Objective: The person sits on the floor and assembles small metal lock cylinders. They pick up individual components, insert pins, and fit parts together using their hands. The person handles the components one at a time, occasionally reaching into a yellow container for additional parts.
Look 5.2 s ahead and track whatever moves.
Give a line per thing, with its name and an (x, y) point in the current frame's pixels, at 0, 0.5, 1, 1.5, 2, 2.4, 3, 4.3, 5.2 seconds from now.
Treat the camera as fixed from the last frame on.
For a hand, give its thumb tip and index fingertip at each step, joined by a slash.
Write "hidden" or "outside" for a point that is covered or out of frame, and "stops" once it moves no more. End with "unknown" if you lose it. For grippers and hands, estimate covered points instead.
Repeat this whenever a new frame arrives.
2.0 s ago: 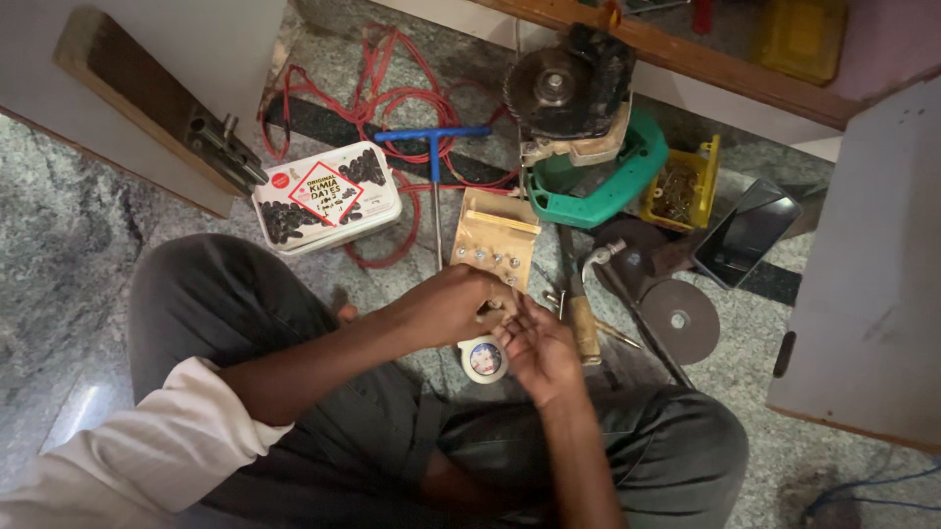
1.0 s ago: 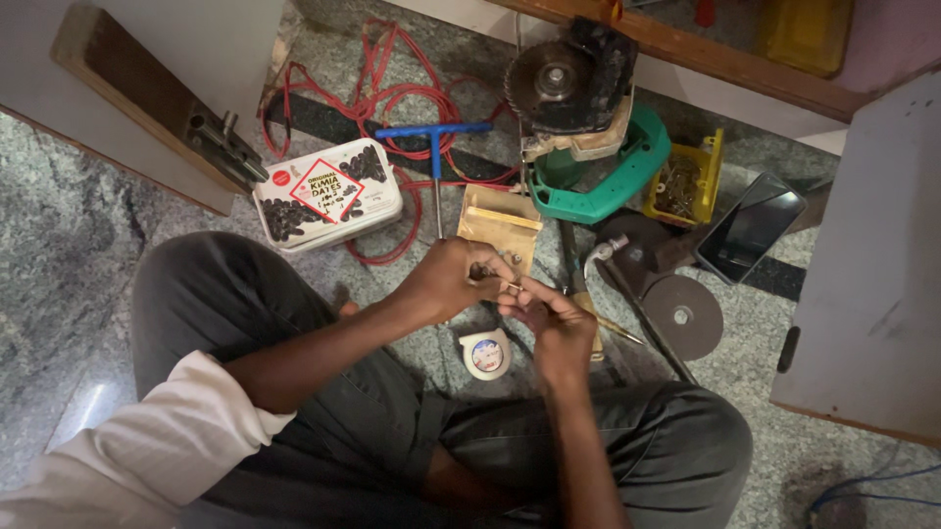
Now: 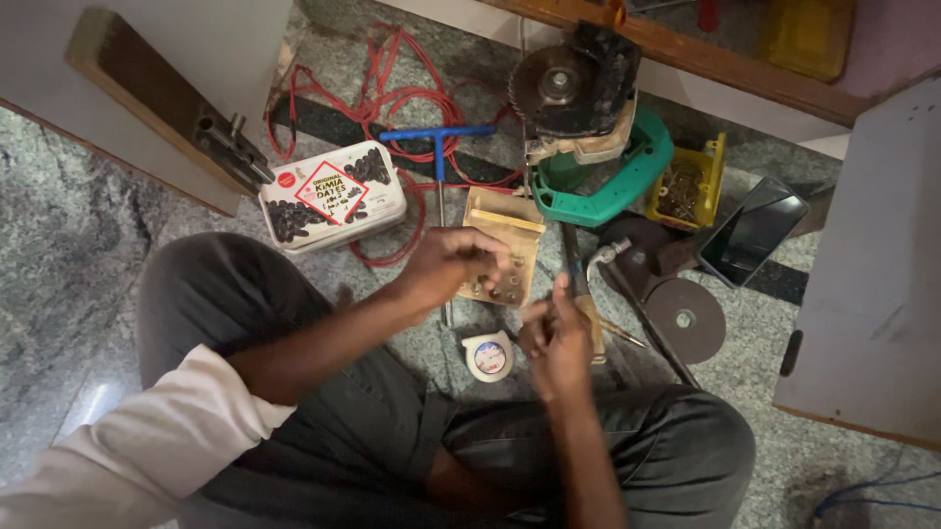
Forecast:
thin metal bolt assembly: (500, 259) (502, 262) (509, 267) (514, 266) (529, 285) (530, 277) (532, 278) (501, 261) (511, 258)
left hand: (502, 267)/(509, 260) (499, 264)/(503, 257) (496, 266)/(503, 259) (500, 270)/(501, 256) (514, 293)/(520, 286) (510, 286)/(517, 283) (509, 285)/(515, 282) (498, 267)/(501, 265) (495, 274)/(504, 269)
right hand: (569, 277)/(538, 310) (591, 275)/(549, 312) (565, 291)/(521, 284) (557, 289)/(526, 281) (548, 287)/(540, 291) (592, 281)/(545, 285) (597, 288)/(555, 294) (611, 281)/(555, 268) (608, 285)/(552, 269)

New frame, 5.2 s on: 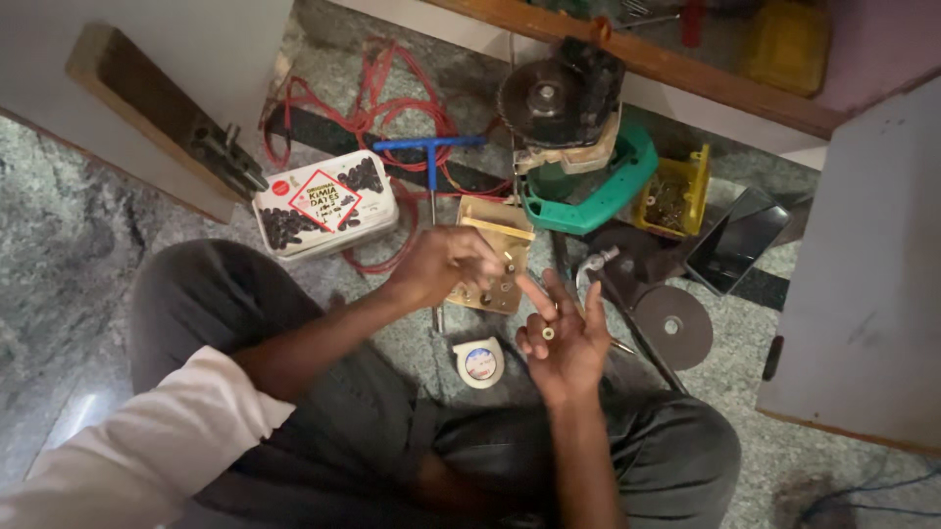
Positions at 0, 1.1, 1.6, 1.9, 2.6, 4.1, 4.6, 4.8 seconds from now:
thin metal bolt assembly: (503, 263) (512, 272) (513, 288) (510, 289) (510, 290) stops
small round metal nut: (548, 334) (547, 306) (533, 298) (524, 293) (521, 297) stops
left hand: (487, 278)/(497, 274) (497, 279)/(506, 272) (509, 298)/(507, 283) (505, 300)/(503, 282) (508, 302)/(508, 285) (510, 308)/(514, 293) stops
right hand: (598, 289)/(543, 274) (546, 310)/(547, 286) (531, 301)/(531, 290) (534, 300)/(533, 286) (529, 305)/(534, 294) (539, 304)/(538, 289) stops

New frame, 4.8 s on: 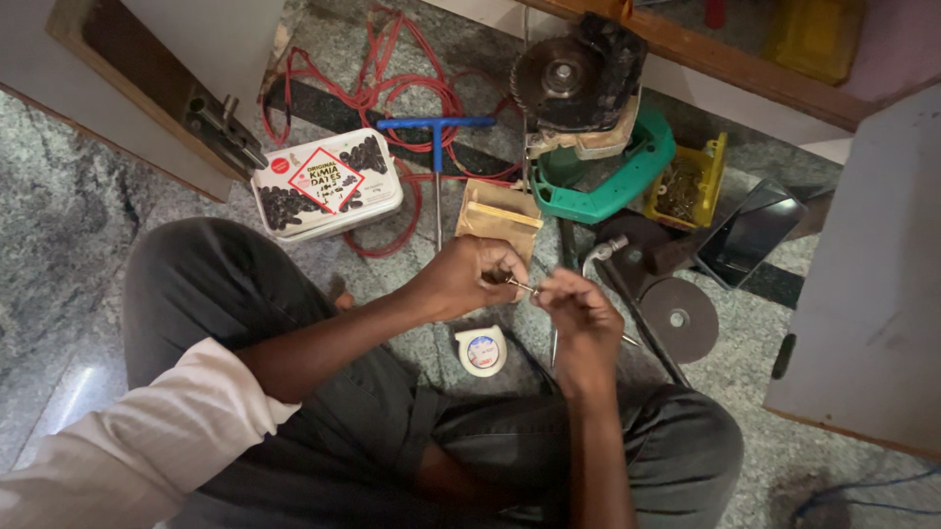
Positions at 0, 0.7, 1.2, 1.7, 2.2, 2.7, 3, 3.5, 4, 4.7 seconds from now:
right hand: (552, 294)/(552, 277) (546, 298)/(548, 282) (551, 300)/(558, 281) (554, 295)/(557, 284) (555, 296)/(560, 286) (550, 295)/(549, 278) (538, 295)/(539, 279) (622, 243)/(624, 223) (670, 204)/(673, 205) (678, 184)/(680, 182)

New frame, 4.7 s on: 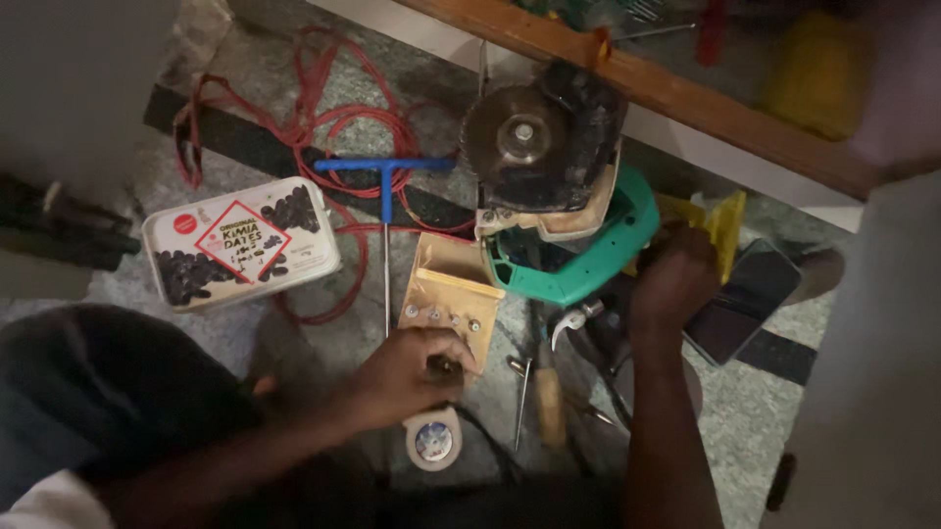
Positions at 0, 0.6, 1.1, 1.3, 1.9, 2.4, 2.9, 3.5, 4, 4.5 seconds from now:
thin metal bolt assembly: (463, 370) (458, 381) (460, 409) (469, 397) (463, 387) (461, 386) (466, 385) (469, 381) (471, 374) (462, 364)
left hand: (462, 385)/(470, 372) (453, 397)/(464, 386) (461, 420)/(468, 406) (467, 414)/(477, 397) (465, 404)/(472, 392) (468, 411)/(474, 395) (469, 407)/(475, 389) (465, 403)/(464, 378) (458, 397)/(461, 378) (453, 375)/(446, 363)
right hand: (671, 237)/(673, 235) (520, 409)/(519, 388) (505, 394)/(514, 377) (503, 391)/(511, 376) (486, 400)/(490, 386) (494, 393)/(483, 383) (488, 402)/(487, 382) (500, 390)/(493, 385) (493, 404)/(494, 379) (513, 417)/(516, 351)

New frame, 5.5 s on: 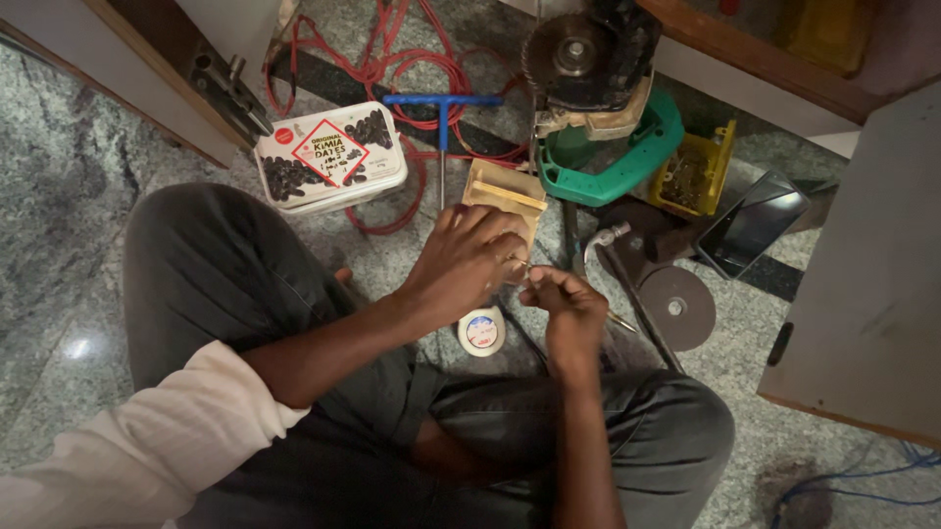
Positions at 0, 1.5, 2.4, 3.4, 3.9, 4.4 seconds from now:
right hand: (539, 272)/(531, 268) (605, 266)/(571, 248) (613, 263)/(575, 251) (599, 266)/(570, 251) (558, 267)/(552, 258) (546, 272)/(541, 263)

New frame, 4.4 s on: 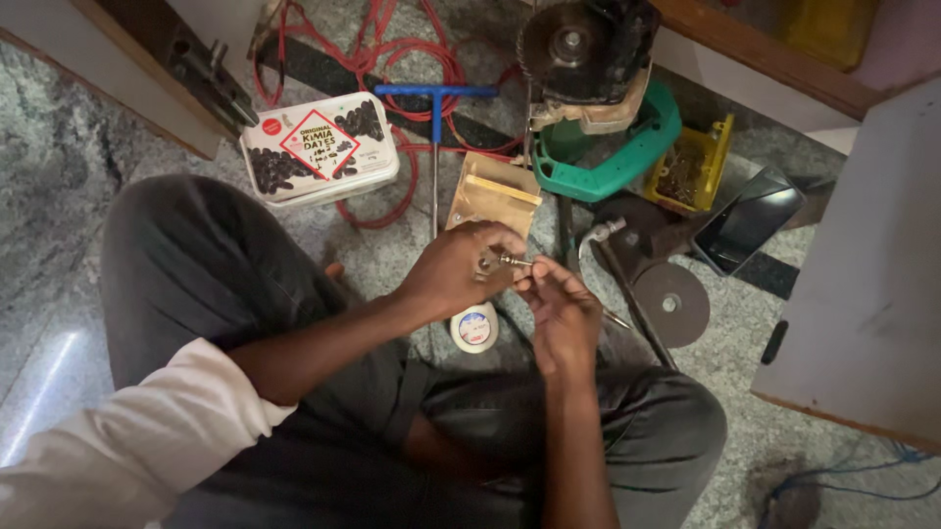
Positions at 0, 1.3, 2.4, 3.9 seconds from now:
left hand: (518, 279)/(519, 249) (507, 260)/(505, 253) (510, 265)/(509, 263) (507, 268)/(506, 266)
right hand: (541, 271)/(536, 261) (689, 189)/(704, 172) (703, 196)/(704, 187) (631, 180)/(651, 171)

